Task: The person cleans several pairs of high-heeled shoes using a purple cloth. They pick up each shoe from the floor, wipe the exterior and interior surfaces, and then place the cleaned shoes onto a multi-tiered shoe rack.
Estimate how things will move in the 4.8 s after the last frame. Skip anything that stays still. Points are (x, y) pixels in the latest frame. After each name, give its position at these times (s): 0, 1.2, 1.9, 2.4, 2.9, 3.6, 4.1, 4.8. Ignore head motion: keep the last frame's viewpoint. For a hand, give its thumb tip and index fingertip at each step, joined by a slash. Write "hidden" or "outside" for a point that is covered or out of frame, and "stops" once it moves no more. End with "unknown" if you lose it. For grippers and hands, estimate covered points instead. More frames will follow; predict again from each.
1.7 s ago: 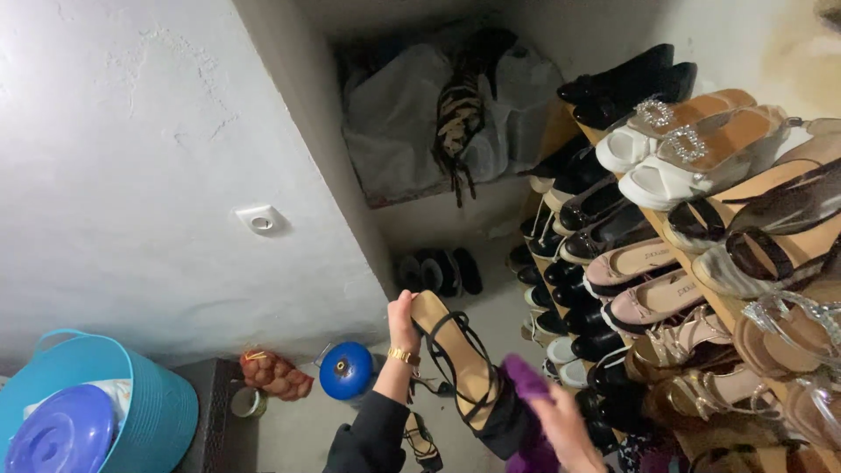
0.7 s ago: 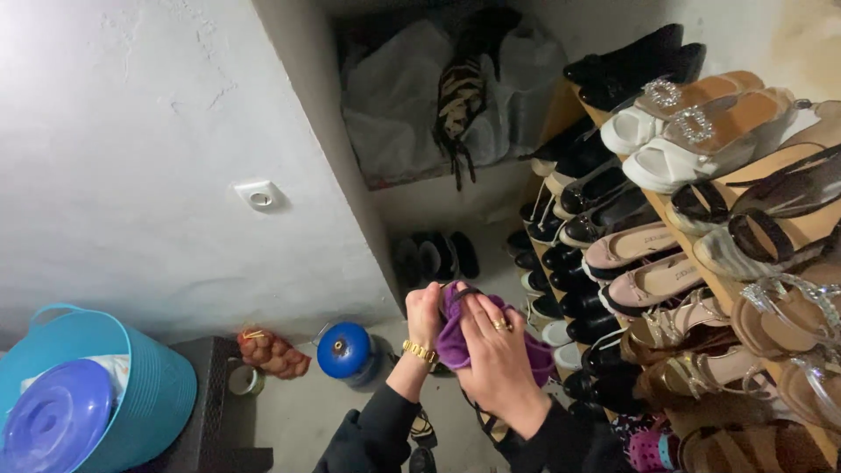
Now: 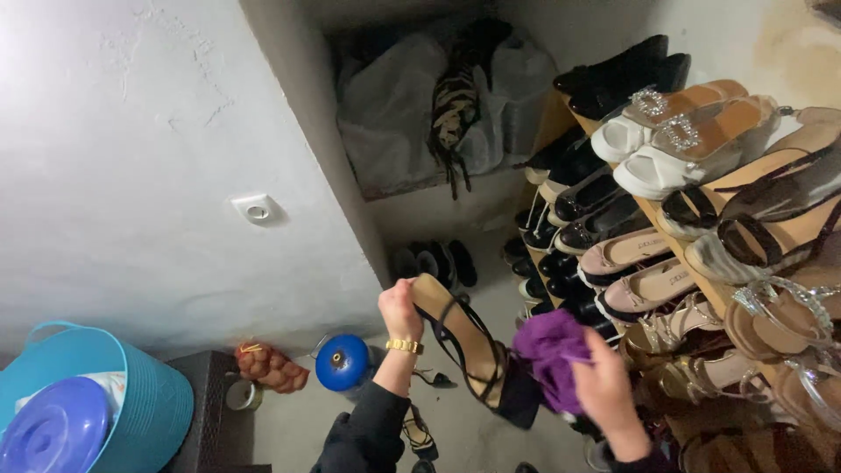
purple cloth: (552, 355) (560, 340) (580, 387) (572, 417) (583, 452) outside outside outside
black strappy block-heel sandal: (470, 349) (531, 324) (513, 347) (554, 324) (589, 322) outside outside outside
left hand: (404, 279)/(417, 289) (503, 366)/(495, 359) (468, 353)/(463, 333) (527, 365)/(528, 363) (577, 362)/(582, 331) (774, 451)/(768, 426) (785, 453)/(763, 447) (747, 402)/(732, 381)
right hand: (568, 356)/(556, 333) (591, 305)/(583, 292) (584, 341)/(579, 334) (614, 383)/(611, 377) (600, 408)/(595, 396) outside/(775, 459) outside/(777, 472) (740, 448)/(720, 436)

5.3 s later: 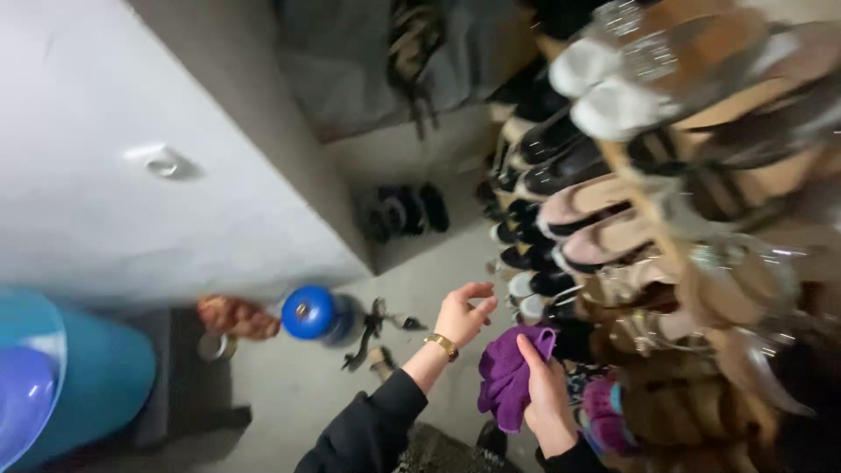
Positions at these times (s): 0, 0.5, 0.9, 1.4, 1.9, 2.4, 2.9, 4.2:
purple cloth: (507, 373) (440, 392) (430, 414) (425, 419) (429, 423) (446, 406) (452, 406) (422, 327)
black strappy block-heel sandal: (381, 361) (381, 361) (381, 361) (381, 361) (392, 355) (413, 319) (417, 301) (401, 305)
left hand: (494, 302)/(492, 289) (380, 347)/(380, 344) (391, 395)/(389, 395) (399, 417)/(390, 403) (401, 405)/(392, 400) (430, 380)/(424, 379) (433, 341)/(424, 334) (393, 301)/(435, 302)
right hand: (525, 340)/(519, 337) (447, 367)/(445, 372) (434, 394)/(434, 399) (428, 408)/(427, 414) (432, 412)/(431, 421) (441, 399)/(444, 403) (462, 380)/(471, 393) (392, 369)/(411, 323)

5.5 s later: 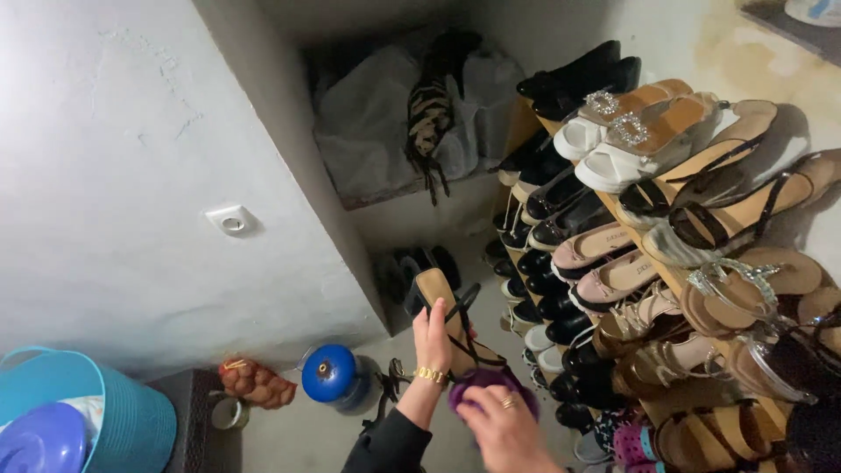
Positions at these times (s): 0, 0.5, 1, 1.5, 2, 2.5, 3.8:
purple cloth: (493, 390) (543, 380) (547, 401) (535, 386) (524, 371) (517, 368) (517, 409)
right hand: (481, 417)/(473, 402) (495, 389)/(495, 378) (509, 406)/(507, 396) (534, 387)/(532, 378) (506, 400)/(518, 375) (467, 377)/(497, 356) (501, 373)/(502, 352)

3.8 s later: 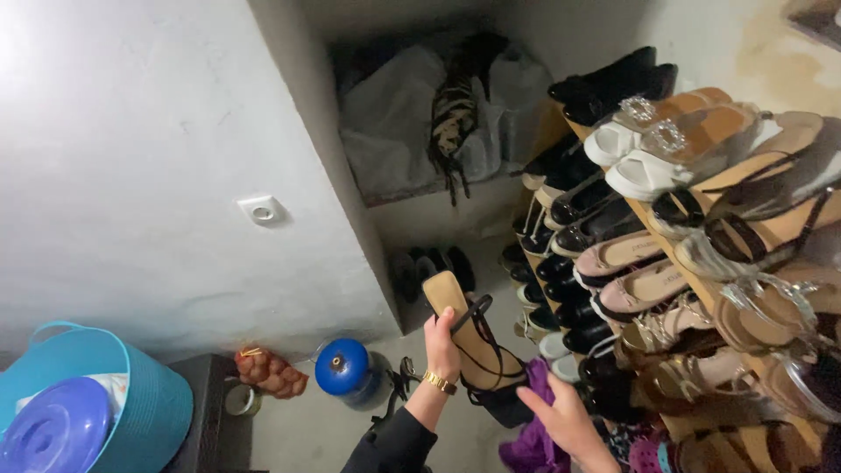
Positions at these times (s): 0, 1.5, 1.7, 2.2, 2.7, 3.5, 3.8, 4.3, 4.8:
purple cloth: (536, 427) (528, 362) (492, 309) (520, 359) (533, 386) (537, 337) (541, 347) (580, 399) (598, 404)
black strappy block-heel sandal: (473, 347) (479, 337) (471, 352) (495, 313) (495, 325) (507, 326) (518, 311) (508, 313) (534, 351)
left hand: (447, 310)/(459, 314) (473, 362)/(465, 327) (491, 352)/(489, 311) (497, 338)/(483, 284) (492, 311)/(499, 329) (502, 316)/(510, 322) (516, 311)/(524, 312) (507, 314)/(513, 308) (523, 366)/(521, 339)
right hand: (521, 390)/(521, 368) (531, 286)/(534, 295) (485, 318)/(482, 305) (538, 320)/(530, 329) (557, 348)/(553, 342) (516, 356)/(514, 347) (513, 359)/(516, 351) (578, 362)/(575, 354) (599, 329)/(587, 323)

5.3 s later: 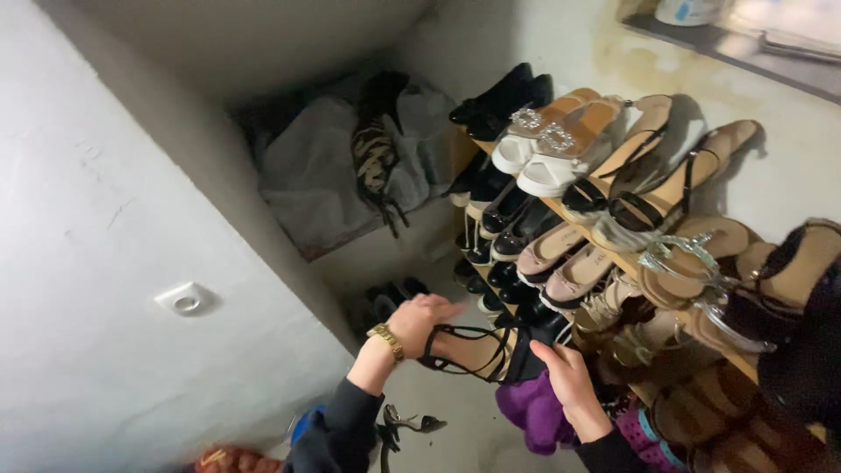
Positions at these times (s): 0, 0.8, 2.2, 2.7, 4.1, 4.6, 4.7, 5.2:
purple cloth: (534, 410) (575, 453) (644, 363) (639, 349) (493, 374) (475, 424) (477, 428) (487, 459)
black strappy block-heel sandal: (478, 351) (597, 327) (722, 265) (720, 244) hidden hidden hidden hidden
left hand: (443, 348)/(462, 306) (593, 377)/(595, 351) (698, 276)/(698, 259) (697, 285)/(703, 274) (478, 346)/(486, 355) (441, 368)/(438, 367) (437, 374)/(435, 373) (434, 408)/(426, 402)
right hand: (537, 344)/(527, 350) (615, 414)/(608, 401) (697, 322)/(679, 322) (692, 299)/(668, 300) (501, 352)/(480, 362) (480, 413)/(476, 420) (482, 418)/(472, 422) outside/(486, 459)

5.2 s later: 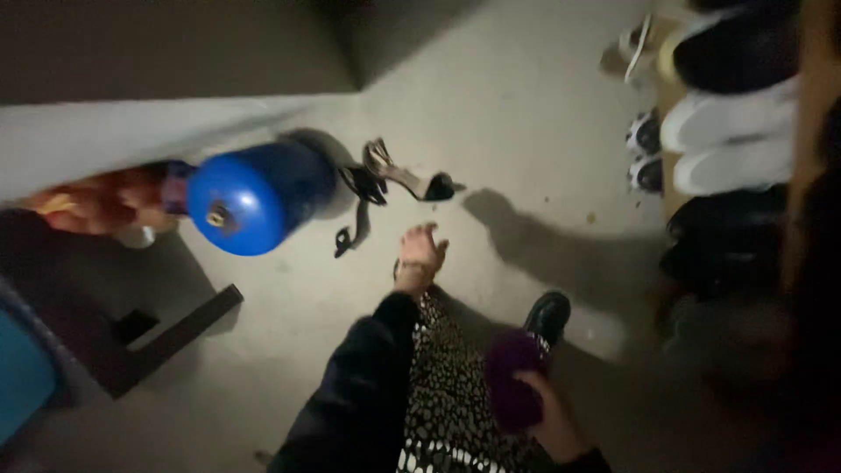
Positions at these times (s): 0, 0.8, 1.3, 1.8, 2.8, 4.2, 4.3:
purple cloth: (514, 378) (508, 356) (536, 419) outside hidden hidden hidden
black and beige ankle-strap heel: (410, 176) (433, 185) (556, 386) hidden hidden hidden hidden
left hand: (446, 243)/(433, 225) (442, 215)/(451, 215) (483, 347)/(482, 358) unknown
right hand: (504, 419)/(510, 372) (508, 371)/(510, 351) (504, 405)/(553, 336) outside unknown

